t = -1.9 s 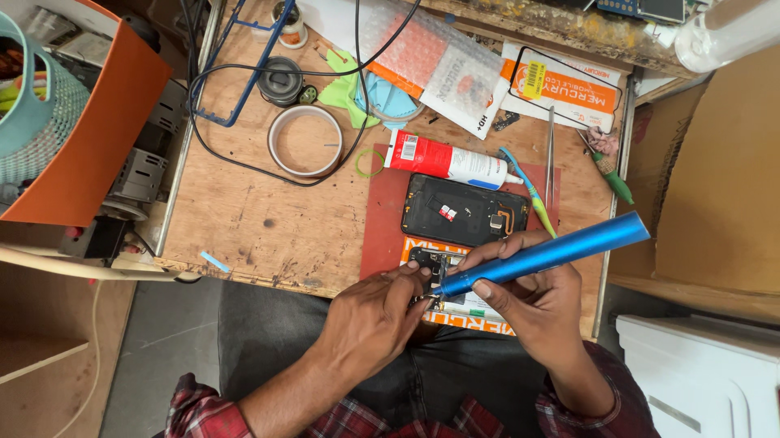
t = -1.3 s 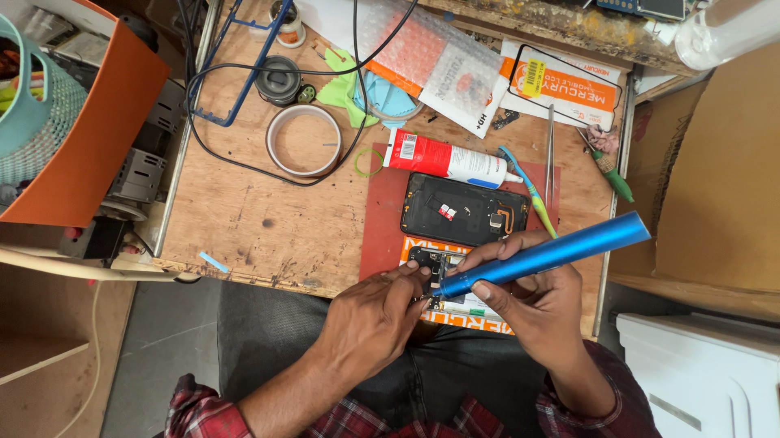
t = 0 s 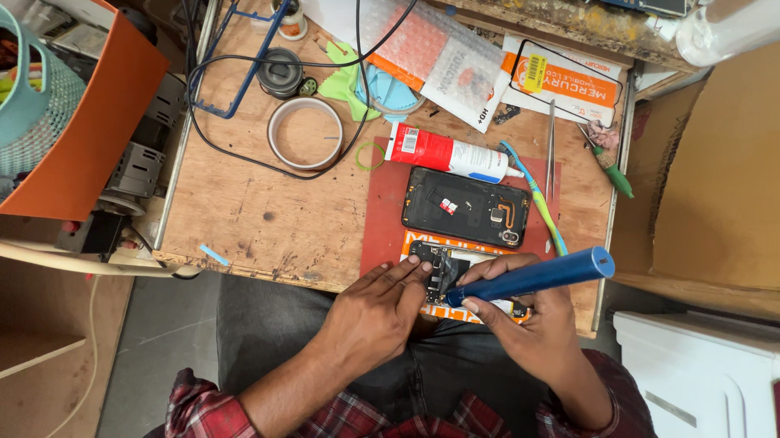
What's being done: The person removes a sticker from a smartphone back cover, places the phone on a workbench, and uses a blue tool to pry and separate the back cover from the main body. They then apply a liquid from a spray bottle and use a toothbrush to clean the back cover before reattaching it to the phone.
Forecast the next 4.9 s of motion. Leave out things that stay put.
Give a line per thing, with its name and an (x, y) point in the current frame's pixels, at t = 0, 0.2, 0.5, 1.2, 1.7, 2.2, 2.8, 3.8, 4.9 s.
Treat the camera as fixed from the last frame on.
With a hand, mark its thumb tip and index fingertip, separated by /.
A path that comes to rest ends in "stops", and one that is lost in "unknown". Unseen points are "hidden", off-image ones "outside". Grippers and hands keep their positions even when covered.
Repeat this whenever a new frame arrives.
blue electric screwdriver: (530, 279) (529, 286) (523, 296) (511, 320) (506, 330) (499, 336) (568, 286) (561, 286) (523, 226)
left hand: (409, 303)/(412, 291) (409, 302)/(411, 293) (409, 302)/(411, 294) (410, 301)/(414, 286) (411, 301)/(416, 285) (416, 299)/(417, 279) (430, 309)/(425, 304) (431, 317)/(427, 310) (431, 339)/(424, 282)
right hand: (470, 302)/(492, 273) (469, 307)/(491, 280) (463, 313)/(483, 288) (473, 334)/(520, 296) (458, 339)/(490, 307) (459, 347)/(474, 318) (549, 287)/(641, 245) (534, 292)/(632, 244) (493, 232)/(601, 199)

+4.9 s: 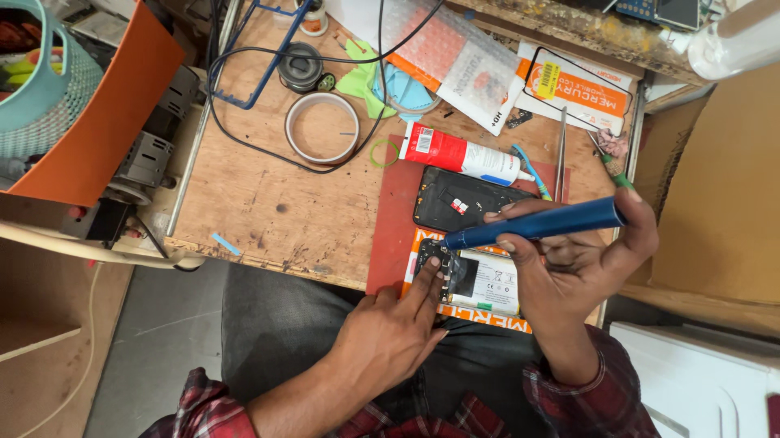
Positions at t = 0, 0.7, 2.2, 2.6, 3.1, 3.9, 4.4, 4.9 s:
blue electric screwdriver: (536, 225) (492, 236) (652, 183) (609, 186) (589, 221) (571, 235) (572, 242) (565, 252)
left hand: (438, 336)/(432, 280) (458, 351)/(428, 292) (447, 323)/(431, 283) (445, 319)/(432, 278) (436, 284)/(436, 253) (435, 283)/(429, 276) (435, 283)/(423, 274) (427, 275)/(422, 257)
right hand: (505, 231)/(614, 200) (458, 250)/(544, 213) (620, 202)/(778, 169) (587, 195)/(701, 159) (577, 222)/(707, 172) (558, 238)/(693, 182) (552, 251)/(690, 199) (537, 267)/(671, 222)

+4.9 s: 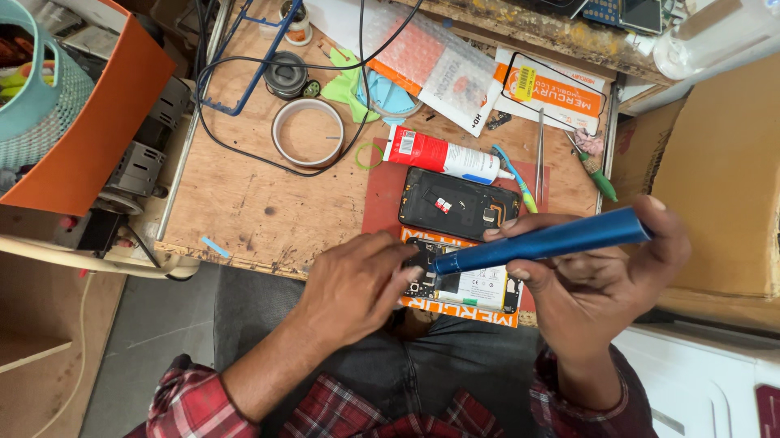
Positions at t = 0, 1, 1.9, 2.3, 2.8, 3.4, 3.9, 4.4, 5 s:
blue electric screwdriver: (540, 243) (446, 301) (438, 344) (669, 190) (586, 185) (536, 223) (528, 232) (513, 254) (542, 233)
left hand: (414, 273)/(409, 256) (401, 304)/(417, 233) (399, 305)/(416, 245) (405, 308)/(409, 277) (403, 305)/(408, 277) (410, 283)/(412, 250) (410, 279)/(407, 271) (404, 279)/(398, 275) (396, 274)/(396, 248)
right hand: (515, 259)/(633, 211) (418, 314)/(465, 278) (416, 337)/(425, 324) (637, 192)/outside (567, 193)/(665, 161) (526, 220)/(624, 168) (515, 236)/(617, 187) (487, 273)/(584, 221) (513, 246)/(628, 203)

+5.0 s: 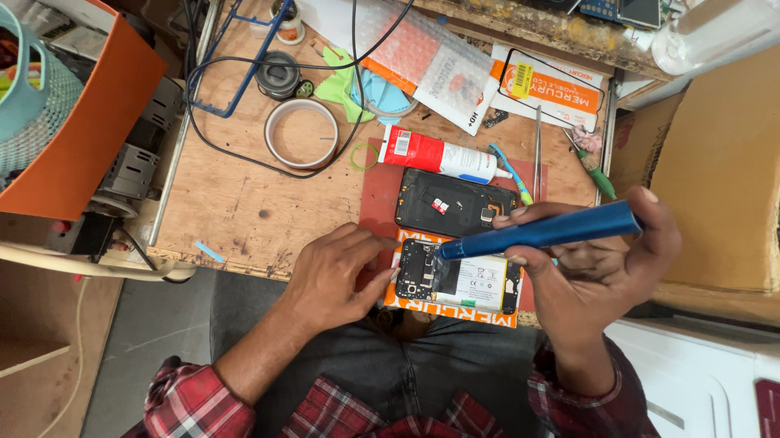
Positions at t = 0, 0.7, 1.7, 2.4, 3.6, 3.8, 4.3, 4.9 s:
blue electric screwdriver: (540, 232) (505, 235) (450, 249) (545, 234) (672, 215) (659, 215) (635, 205) (529, 224)
red and white glue tube: (442, 157) (442, 157) (442, 157) (442, 157) (306, 207) (295, 219) (270, 220) (270, 220)
left hand: (393, 274)/(393, 248) (418, 322)/(415, 282) (419, 317)/(417, 288) (413, 313)/(416, 285) (299, 232)/(289, 178) (294, 243)/(287, 196) (448, 225)/(450, 204) (435, 214)/(435, 209)
right hand: (510, 246)/(627, 202) (480, 248)/(571, 203) (419, 263)/(474, 223) (527, 246)/(629, 204) (651, 223)/outside (634, 226)/(755, 216) (623, 226)/(651, 178) (512, 234)/(524, 198)

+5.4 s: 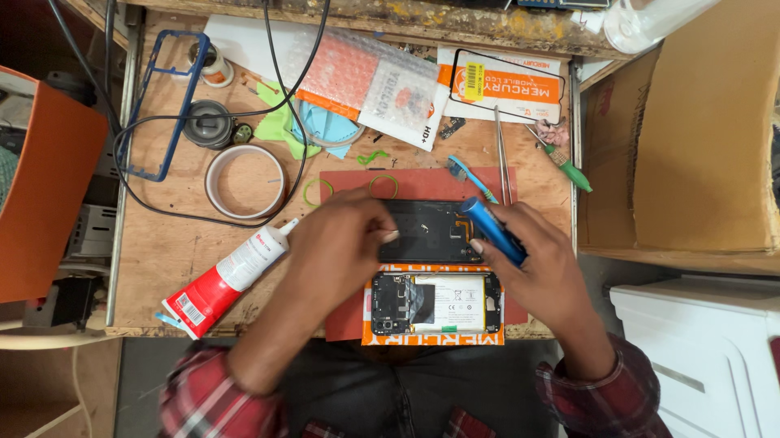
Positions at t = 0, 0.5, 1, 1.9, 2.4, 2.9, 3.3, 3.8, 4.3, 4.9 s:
blue electric screwdriver: (494, 231) (494, 221) (459, 218) (420, 215) (463, 237) (457, 228) (486, 196) (467, 198) (475, 219) (475, 219)
black phone back cover with blue rim: (422, 231) (422, 231) (422, 231) (396, 229) (393, 204) (378, 182) (284, 160) (164, 156) (93, 157) outside
SIM tray with red and white cards: (390, 236) (294, 297) (293, 293) hidden hidden hidden hidden (281, 287) stops
clear spray bottle: (650, 18) (650, 18) (650, 18) (650, 18) (650, 18) (650, 18) (650, 18) (650, 18) (650, 18) (512, 199)
left hand: (378, 236)/(382, 231) (283, 302)/(284, 296) (290, 298)/(289, 292) (373, 255)/(375, 188) (360, 212)/(343, 186) (334, 209)/(318, 201) (317, 217)/(296, 210) (248, 206)/(231, 145) (51, 212)/(184, 136) outside/(101, 146)
right hand: (476, 243)/(486, 207) (480, 227)/(501, 229) (455, 224)/(459, 212) (421, 228)/(435, 220) (460, 253)/(467, 236) (451, 234)/(463, 236) (480, 212)/(489, 164) (473, 217)/(469, 177) (676, 10)/outside (486, 180)/(582, 108)

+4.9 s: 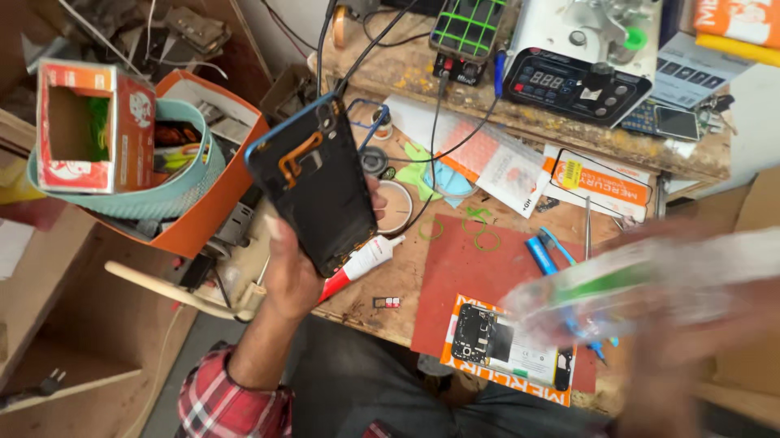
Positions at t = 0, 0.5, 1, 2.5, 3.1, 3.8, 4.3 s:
black phone back cover with blue rim: (313, 185) (325, 224) (335, 233) (352, 278) (360, 264) (345, 285) (336, 284)
clear spray bottle: (609, 286) (403, 382) (439, 379) (425, 403) (402, 430) (482, 347) (474, 366)
left hand: (266, 222)/(352, 171) (285, 282)/(354, 207) (295, 285)/(371, 219) (375, 326)/(363, 230) (372, 338)/(359, 232) (362, 329)/(360, 233) (357, 328)/(350, 228)
right hand: (590, 263)/(685, 225) (373, 366)/(393, 285) (402, 346)/(430, 273) (381, 413)/(401, 324) outside/(380, 355) (438, 318)/(484, 248) (420, 338)/(451, 262)

